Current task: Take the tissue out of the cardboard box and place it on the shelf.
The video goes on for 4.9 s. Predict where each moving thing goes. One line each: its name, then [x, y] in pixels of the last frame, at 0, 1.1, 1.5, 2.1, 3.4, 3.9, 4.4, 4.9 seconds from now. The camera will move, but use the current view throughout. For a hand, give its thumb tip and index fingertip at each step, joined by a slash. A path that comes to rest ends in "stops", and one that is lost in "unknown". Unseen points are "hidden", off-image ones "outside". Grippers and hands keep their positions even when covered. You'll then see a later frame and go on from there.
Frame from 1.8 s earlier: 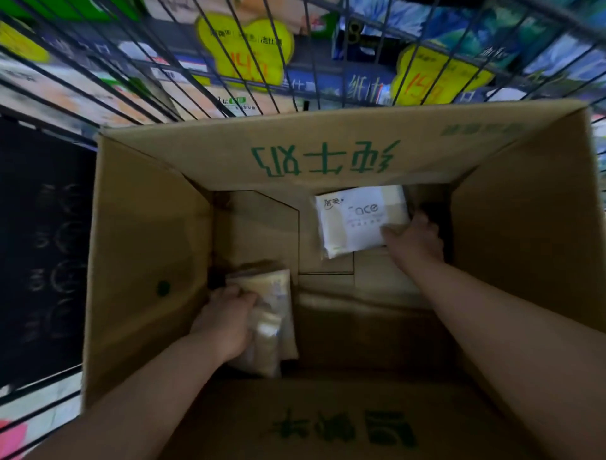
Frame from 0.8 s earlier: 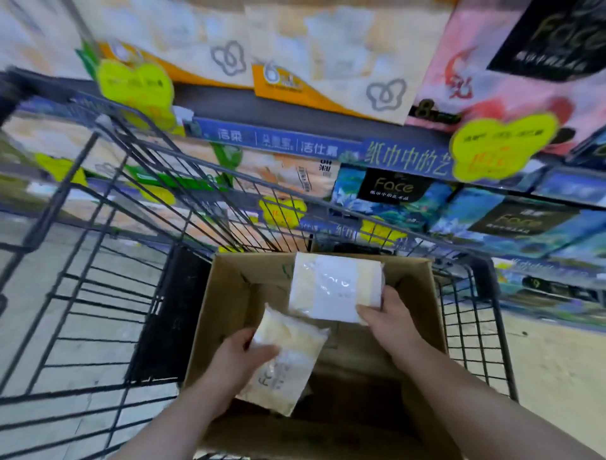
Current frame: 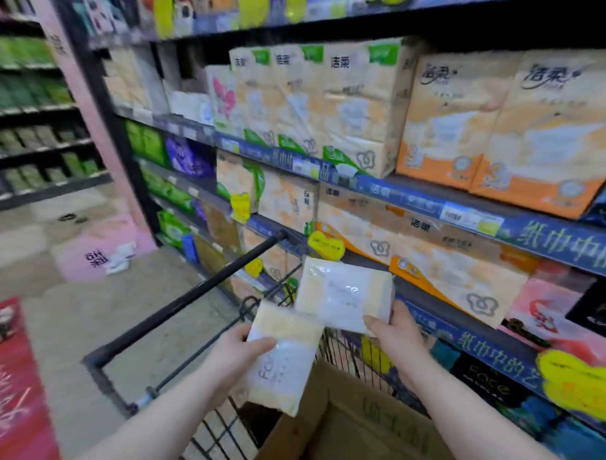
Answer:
cream and white Face tissue pack: [345, 295] outside outside [49, 135] [173, 84] [182, 78] [179, 79] [165, 88]
cream and white Face tissue pack: [281, 357] outside outside [52, 198] [173, 130] [206, 140] [214, 144] [214, 144]
left hand: [274, 340]/[271, 336] outside outside [3, 170]/[10, 172] [150, 105]/[151, 105] [183, 109]/[187, 106] [186, 103]/[188, 106] [164, 92]/[164, 86]
right hand: [363, 318]/[373, 302] outside outside [66, 143]/[73, 137] [183, 94]/[188, 90] [192, 88]/[197, 84] [189, 89]/[191, 84] [172, 95]/[179, 91]

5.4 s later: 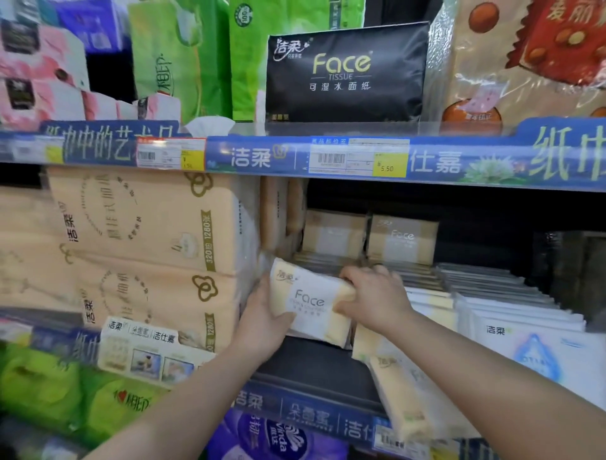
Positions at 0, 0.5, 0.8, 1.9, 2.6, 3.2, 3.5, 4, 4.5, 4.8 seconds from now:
cream and white Face tissue pack: [312, 303] [302, 315] [302, 314] [304, 313] hidden hidden hidden hidden hidden hidden
cream and white Face tissue pack: [417, 398] [417, 398] [417, 398] [407, 383] [301, 329] [301, 324] [299, 328] [288, 322] hidden hidden
left hand: [289, 311]/[277, 271] [303, 359]/[301, 328] [303, 358]/[303, 337] [368, 340]/[363, 338] [286, 374]/[285, 321] [284, 379]/[284, 331] [302, 347]/[298, 300] outside/[527, 428] unknown
right hand: [333, 299]/[339, 272] [325, 320]/[317, 275] [321, 321]/[316, 277] [407, 340]/[399, 332] [295, 300]/[301, 284] [324, 342]/[311, 280] [325, 333]/[327, 265] outside/[586, 446] unknown

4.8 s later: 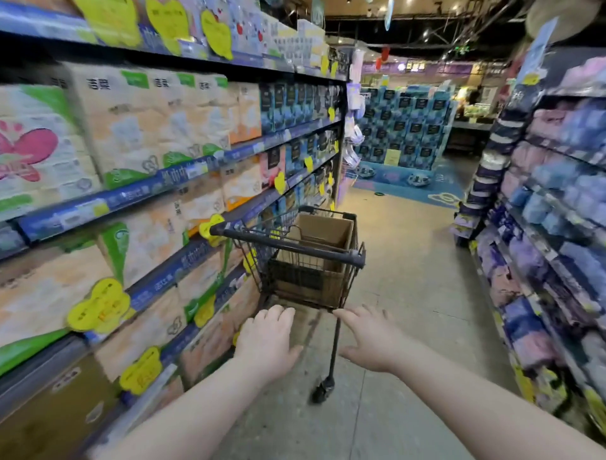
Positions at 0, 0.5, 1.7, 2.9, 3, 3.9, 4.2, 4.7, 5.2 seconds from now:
cream and white Face tissue pack: hidden hidden [324, 278] [324, 278] [324, 278] [322, 266] [319, 244] [316, 208] [334, 197]
left hand: [306, 341]/[294, 304] [414, 302]/[407, 279] [404, 239]/[390, 233] [324, 255]/[313, 258] [322, 261]/[312, 264] [315, 269]/[311, 275] [312, 247]/[309, 253] [312, 209]/[310, 217] [337, 196]/[335, 204]
right hand: [333, 344]/[329, 303] [432, 308]/[431, 281] [425, 233]/[414, 226] [332, 247]/[327, 250] [331, 253]/[327, 257] [325, 259]/[323, 262] [316, 236]/[314, 239] [310, 201]/[306, 204] [323, 188]/[317, 187]

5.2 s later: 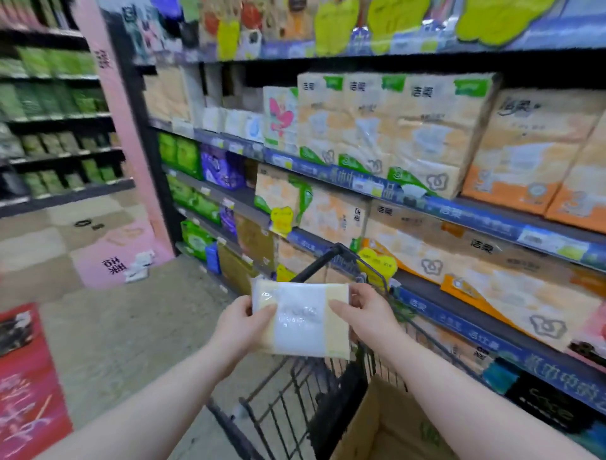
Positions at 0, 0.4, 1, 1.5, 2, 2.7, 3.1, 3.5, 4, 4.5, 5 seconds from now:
cream and white Face tissue pack: [302, 319] [49, 303] [7, 259] [106, 185] [149, 152] [195, 122] [219, 116] stops
left hand: [275, 301]/[270, 307] [12, 293]/[18, 300] outside [87, 181]/[89, 183] [139, 146]/[142, 150] [193, 120]/[193, 120] [217, 114]/[214, 111] [224, 116]/[225, 103] [225, 126]/[231, 107] [225, 127]/[230, 105] [211, 119]/[217, 113]
right hand: [331, 301]/[338, 293] [78, 280]/[100, 272] [37, 237]/[48, 230] [122, 173]/[131, 171] [165, 147]/[172, 144] [209, 118]/[216, 113] [231, 115]/[238, 110] [233, 118]/[244, 110] [232, 128]/[240, 109] [232, 129]/[240, 108] [213, 115]/[216, 107]

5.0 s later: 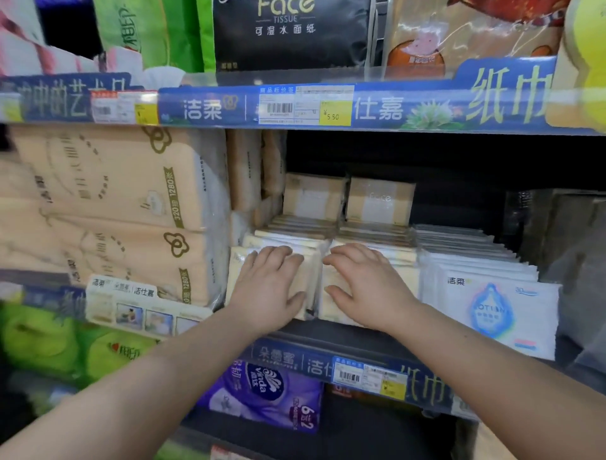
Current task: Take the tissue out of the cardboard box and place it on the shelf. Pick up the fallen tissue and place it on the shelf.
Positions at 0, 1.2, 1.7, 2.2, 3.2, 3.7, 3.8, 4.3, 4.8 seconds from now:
left hand: [306, 291]/[299, 261] outside outside outside outside outside outside outside outside
right hand: [325, 282]/[317, 252] outside outside outside outside outside outside outside outside

